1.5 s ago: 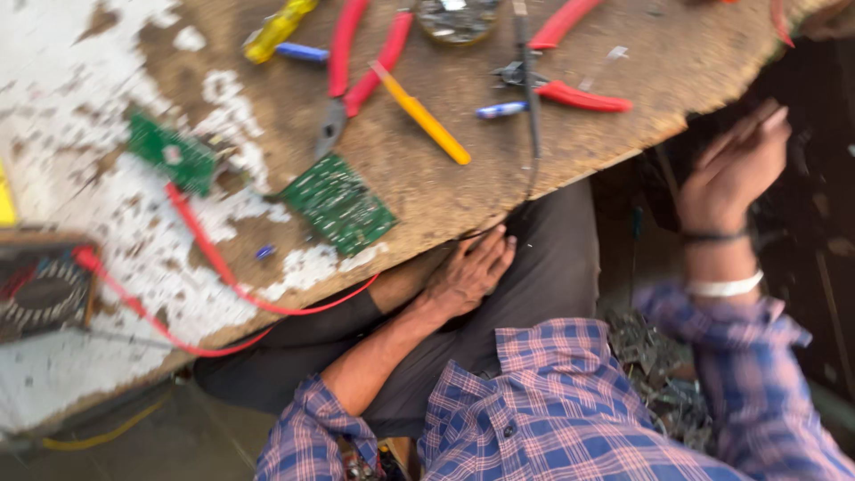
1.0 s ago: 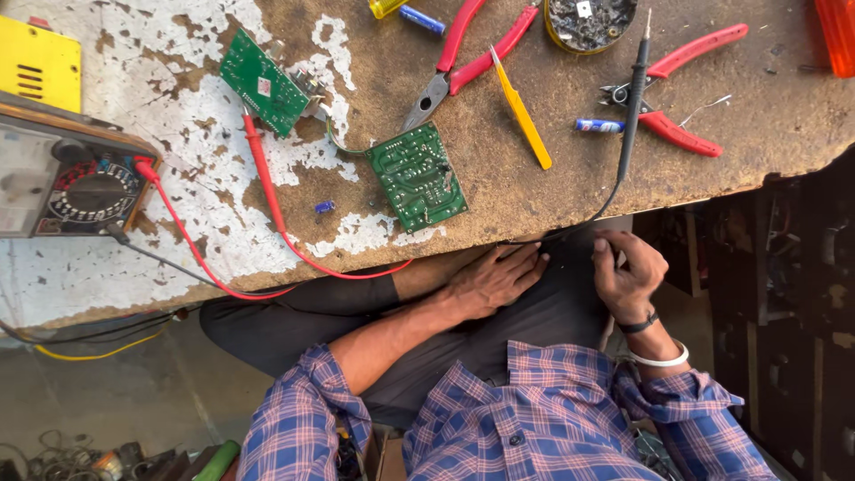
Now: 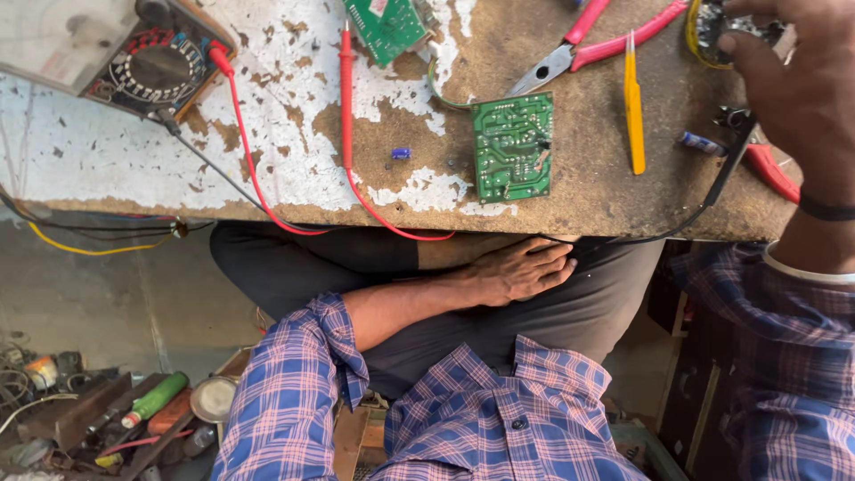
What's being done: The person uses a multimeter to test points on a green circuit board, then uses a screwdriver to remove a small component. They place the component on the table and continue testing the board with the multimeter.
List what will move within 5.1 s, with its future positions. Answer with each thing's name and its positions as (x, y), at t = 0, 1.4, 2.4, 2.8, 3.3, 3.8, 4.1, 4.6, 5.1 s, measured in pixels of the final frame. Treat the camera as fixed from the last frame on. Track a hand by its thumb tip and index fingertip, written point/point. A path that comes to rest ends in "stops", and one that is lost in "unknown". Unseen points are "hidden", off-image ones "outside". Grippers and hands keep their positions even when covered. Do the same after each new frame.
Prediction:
short blue capacitor: (399, 154) (399, 154) (399, 154) (399, 154) (399, 154) (399, 154) (399, 154) (399, 154) (472, 159)
left hand: (530, 278)/(571, 263) (524, 271)/(573, 255) (523, 274)/(573, 256) (530, 271)/(574, 255) (533, 273)/(575, 257) (524, 270)/(576, 254) (527, 271)/(576, 254) (513, 279)/(565, 258) (529, 277)/(574, 259)
right hand: (749, 59)/(748, 32) (541, 172)/(543, 144) (532, 147)/(540, 127) (534, 146)/(543, 120) (558, 165)/(575, 134) (527, 144)/(529, 119) (559, 145)/(572, 111) (476, 154)/(472, 134) (509, 165)/(511, 147)

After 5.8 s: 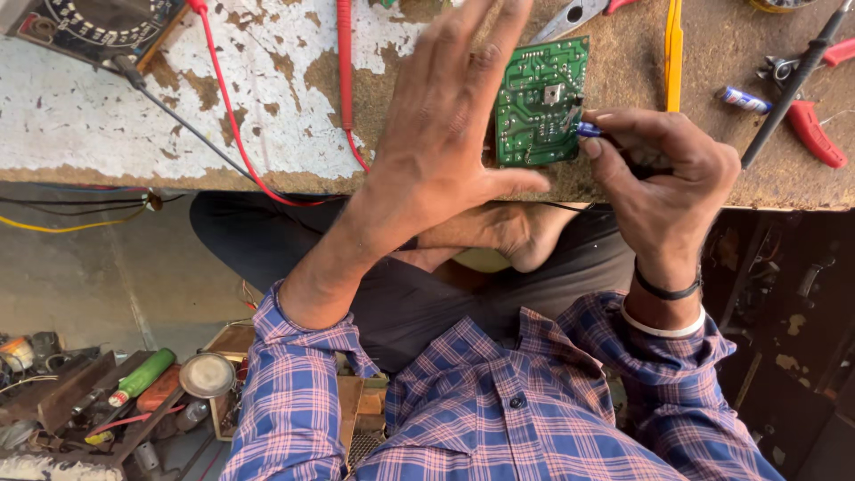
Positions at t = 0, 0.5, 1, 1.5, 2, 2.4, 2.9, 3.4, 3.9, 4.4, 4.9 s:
short blue capacitor: (588, 130) (585, 134) (581, 130) (583, 130) (584, 132) (579, 132) (584, 149) (591, 151) (636, 78) (615, 79) (609, 84)
left hand: (555, 180)/outside (536, 173)/(546, 36) (549, 178)/(555, 35) (548, 177)/(553, 37) (545, 174)/(551, 40) (544, 174)/(553, 34) (537, 174)/(544, 28) (538, 175)/(541, 27) (540, 176)/(551, 38) (544, 177)/(557, 41) (543, 180)/(553, 45)
right hand: (592, 132)/(604, 119) (584, 135)/(598, 119) (579, 130)/(593, 118) (581, 134)/(594, 123) (582, 132)/(594, 124) (579, 134)/(592, 126) (581, 142)/(604, 131) (588, 152)/(614, 137) (646, 74)/(659, 68) (624, 83)/(644, 69) (613, 85)/(635, 66)

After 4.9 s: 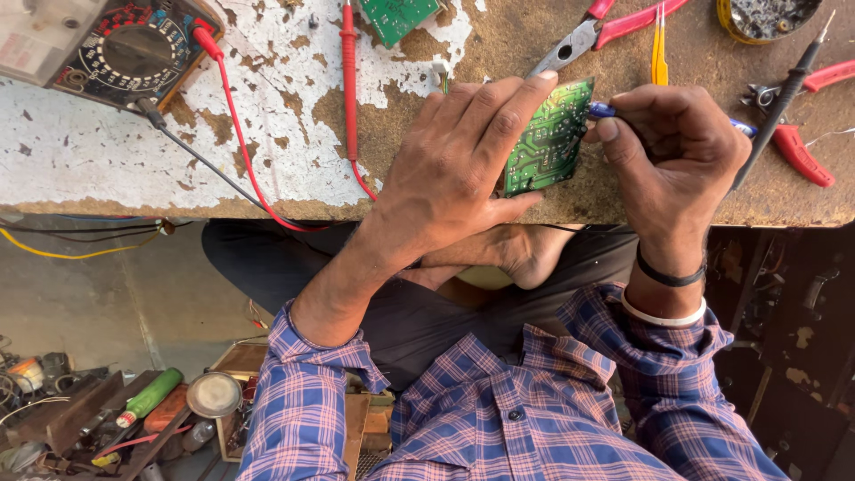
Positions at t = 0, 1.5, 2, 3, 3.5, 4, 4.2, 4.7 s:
short blue capacitor: (601, 110) (606, 106) (630, 105) (625, 76) stops
long blue capacitor: hidden hidden hidden outside (635, 12) (733, 82) (735, 97) (730, 86)
left hand: (541, 202)/(544, 82) (541, 209)/(548, 96) (538, 210)/(545, 83) (533, 208)/(539, 63) (535, 205)/(539, 60) (537, 205)/(546, 65) stops
right hand: (604, 113)/(624, 95) (609, 112)/(626, 100) (634, 107)/(652, 100) (643, 18)/outside (637, 35)/(660, 16) (723, 98)/(747, 81) (698, 90)/(730, 73) outside

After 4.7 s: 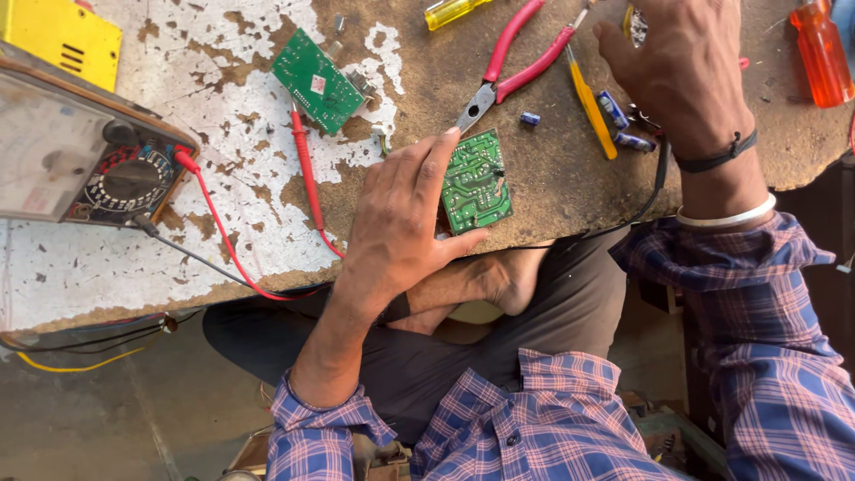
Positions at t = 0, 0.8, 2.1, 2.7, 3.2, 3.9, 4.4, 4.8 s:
short blue capacitor: (529, 119) (529, 119) (529, 119) (525, 149) (522, 197) stops
right hand: (614, 37)/(611, 3) (560, 159)/(560, 140) (701, 421)/(734, 435) (523, 155)/(528, 137) (520, 203)/(529, 192) (524, 205)/(530, 185) stops

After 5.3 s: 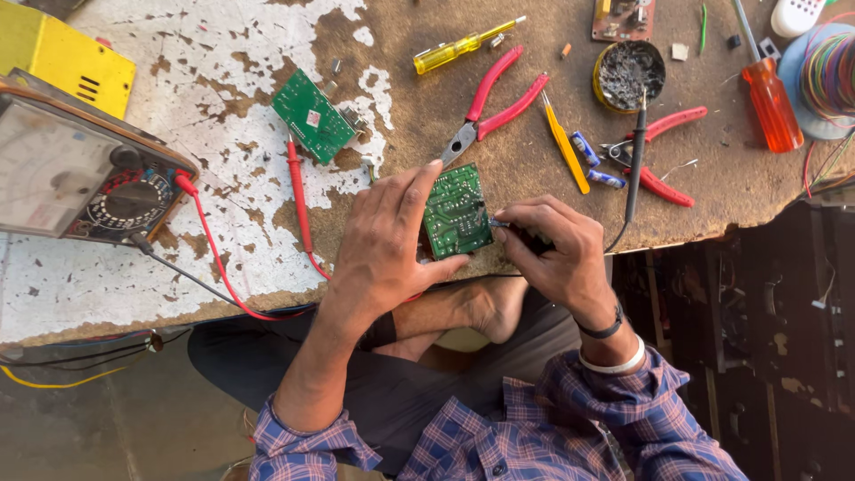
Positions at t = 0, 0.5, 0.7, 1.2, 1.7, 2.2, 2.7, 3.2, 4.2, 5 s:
short blue capacitor: (498, 223) (491, 214) (495, 212) (493, 179) (486, 182) (483, 181) (486, 180) (486, 181) (525, 135) (525, 135)
black multimeter probe: (636, 166) (636, 166) (636, 166) (636, 166) (636, 166) (636, 166) (636, 166) (636, 166) (636, 166) (640, 195)
left hand: (465, 264)/(436, 160) (460, 262)/(427, 163) (460, 262)/(426, 163) (463, 265)/(426, 167) (463, 265)/(426, 169) (463, 263)/(427, 169) (465, 264)/(427, 172) (469, 261)/(434, 178) (473, 274)/(411, 165) (291, 206)/(301, 183)
right hand: (498, 234)/(504, 215) (495, 221)/(497, 205) (499, 217)/(504, 205) (496, 180)/(499, 168) (489, 184)/(492, 177) (489, 180)/(493, 173) (492, 181)/(493, 172) (489, 181)/(492, 169) (621, 177)/(637, 143) (657, 201)/(649, 183)

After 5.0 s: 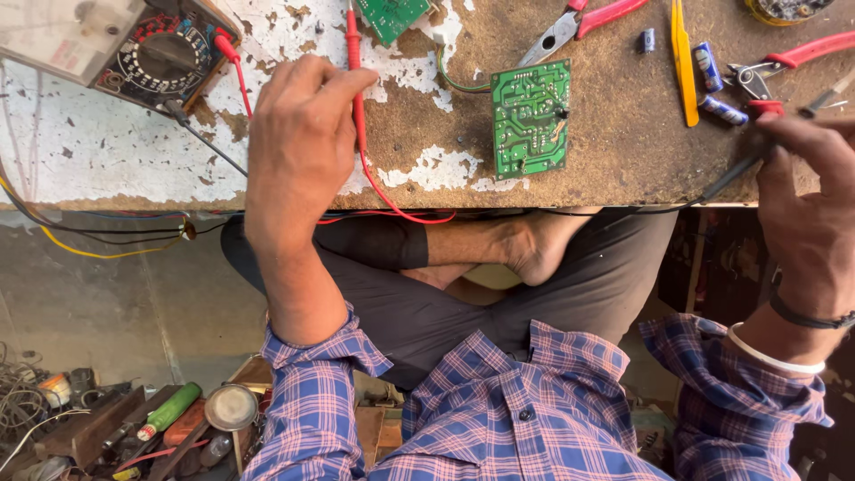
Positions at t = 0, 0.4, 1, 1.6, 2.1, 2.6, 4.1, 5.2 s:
green circuit board with solder traces: (530, 119) (530, 119) (530, 119) (554, 116) (531, 121) (543, 123) (539, 128) (536, 125)
red multimeter probe: (355, 80) (359, 108) (367, 111) (372, 114) (371, 109) (388, 115) (422, 119) (439, 136)
black multimeter probe: (759, 154) (799, 264) (572, 243) (560, 243) (550, 241) (562, 246) (554, 248) (552, 244)
left hand: (353, 98)/(369, 70) (341, 107)/(360, 82) (348, 97)/(360, 86) (351, 97)/(361, 91) (352, 95)/(360, 88) (356, 91)/(377, 73) (466, 114)/(475, 81) (488, 121)/(498, 99)
right hand: (778, 165)/(779, 139) (746, 223)/(768, 210) (562, 249)/(565, 234) (522, 242)/(550, 224) (513, 253)/(532, 230) (514, 246)/(537, 234) (513, 247)/(537, 245) (509, 242)/(536, 243)

